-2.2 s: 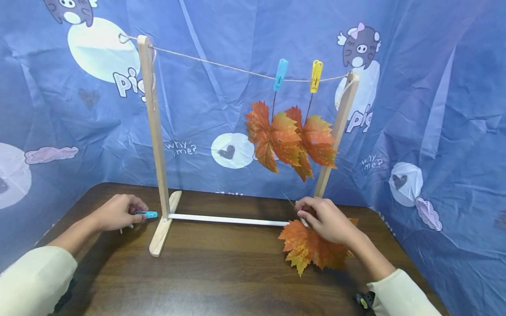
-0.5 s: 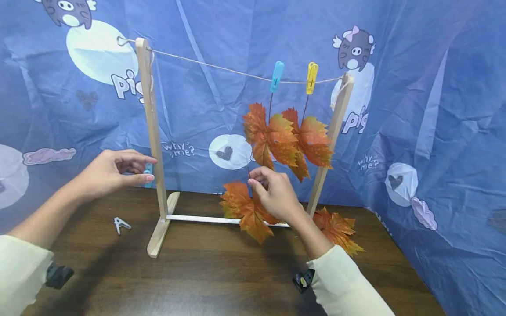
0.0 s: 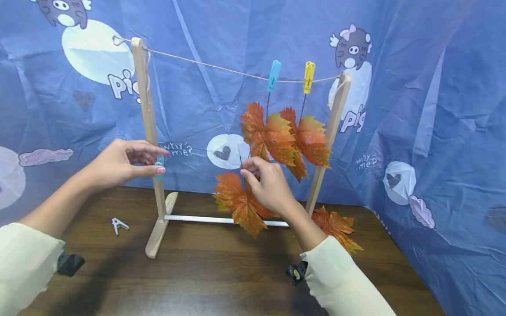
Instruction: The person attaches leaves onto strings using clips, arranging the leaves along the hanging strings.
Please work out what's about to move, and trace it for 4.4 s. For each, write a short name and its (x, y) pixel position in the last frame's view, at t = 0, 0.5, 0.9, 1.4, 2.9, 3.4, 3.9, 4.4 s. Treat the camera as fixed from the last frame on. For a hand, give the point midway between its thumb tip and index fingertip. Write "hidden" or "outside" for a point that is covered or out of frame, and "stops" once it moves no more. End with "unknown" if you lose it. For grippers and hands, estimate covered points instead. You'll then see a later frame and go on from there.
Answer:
light blue clothespin: (159, 169) (174, 157) (187, 138) (206, 102) (238, 58) (239, 67) (239, 70) (241, 73)
orange maple leaf: (244, 202) (240, 193) (238, 186) (235, 174) (235, 159) (236, 159) (238, 156) (237, 152)
left hand: (169, 163) (181, 152) (194, 133) (211, 97) (241, 52) (243, 62) (243, 64) (244, 67)
right hand: (239, 170) (238, 159) (236, 151) (234, 137) (235, 120) (236, 120) (237, 119) (236, 115)

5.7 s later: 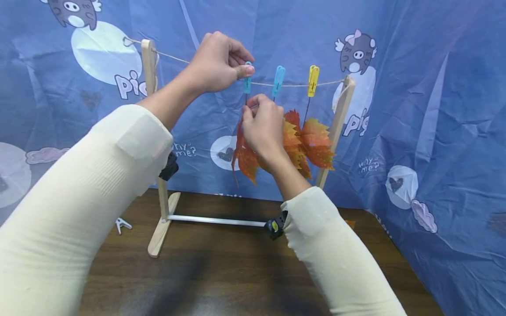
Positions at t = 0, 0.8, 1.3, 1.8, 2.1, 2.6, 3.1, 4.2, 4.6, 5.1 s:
orange maple leaf: (350, 225) (350, 225) (350, 225) (350, 225) (350, 225) (350, 225) (350, 225) (350, 225) (334, 226) (334, 227)
left hand: (252, 72) (252, 65) (236, 60) (207, 69) (183, 82) (150, 113) (137, 157) (133, 218) (128, 228) (132, 226)
right hand: (242, 109) (247, 108) (261, 109) (284, 118) (306, 129) (335, 157) (334, 189) (306, 232) stops

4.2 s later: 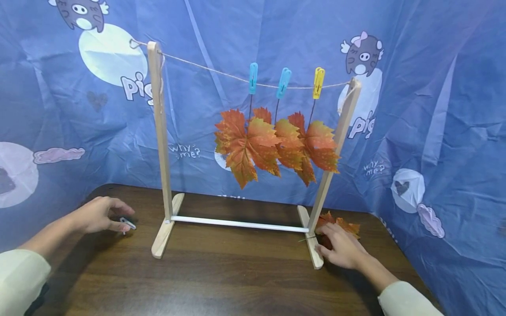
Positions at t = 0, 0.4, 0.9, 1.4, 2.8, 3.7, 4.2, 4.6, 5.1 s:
grey clothespin: (127, 224) (127, 224) (126, 225) (129, 225) (136, 218) (158, 202) (171, 187) (183, 168) (193, 139)
orange maple leaf: (340, 229) (339, 230) (339, 231) (342, 234) (339, 254) (301, 253) (278, 249) (260, 243) (241, 229)
left hand: (137, 219) (132, 228) (135, 227) (140, 229) (145, 217) (166, 199) (178, 184) (189, 165) (198, 134)
right hand: (310, 235) (307, 236) (309, 238) (309, 241) (310, 229) (279, 211) (261, 205) (248, 202) (233, 190)

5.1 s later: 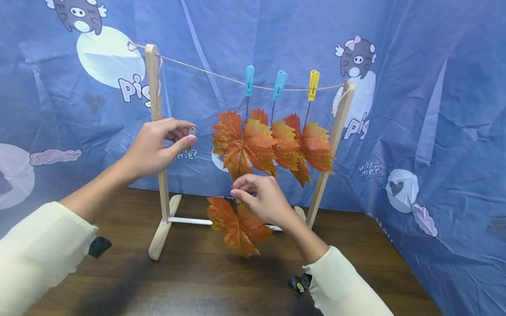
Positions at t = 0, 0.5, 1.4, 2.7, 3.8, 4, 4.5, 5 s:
grey clothespin: (191, 140) (200, 115) (205, 67) (211, 58) (214, 71) (215, 73) stops
orange maple leaf: (238, 226) (229, 205) (220, 182) (218, 164) (216, 156) (216, 154) (218, 148) (213, 145)
left hand: (196, 136) (206, 112) (209, 59) (214, 49) (220, 63) stops
right hand: (231, 191) (223, 171) (217, 145) (211, 125) (210, 113) (211, 111) (213, 105) (213, 102)

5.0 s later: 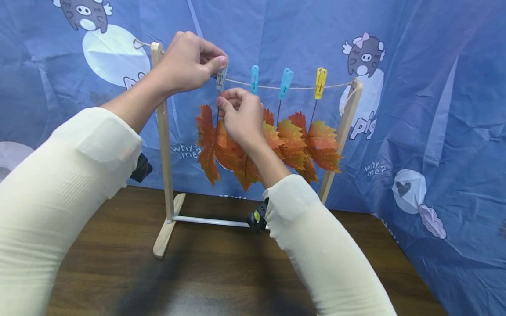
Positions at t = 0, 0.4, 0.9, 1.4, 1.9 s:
left hand: (226, 65) (227, 67) (226, 63) (217, 58) (212, 99)
right hand: (218, 101) (219, 103) (219, 99) (231, 100) (260, 120)

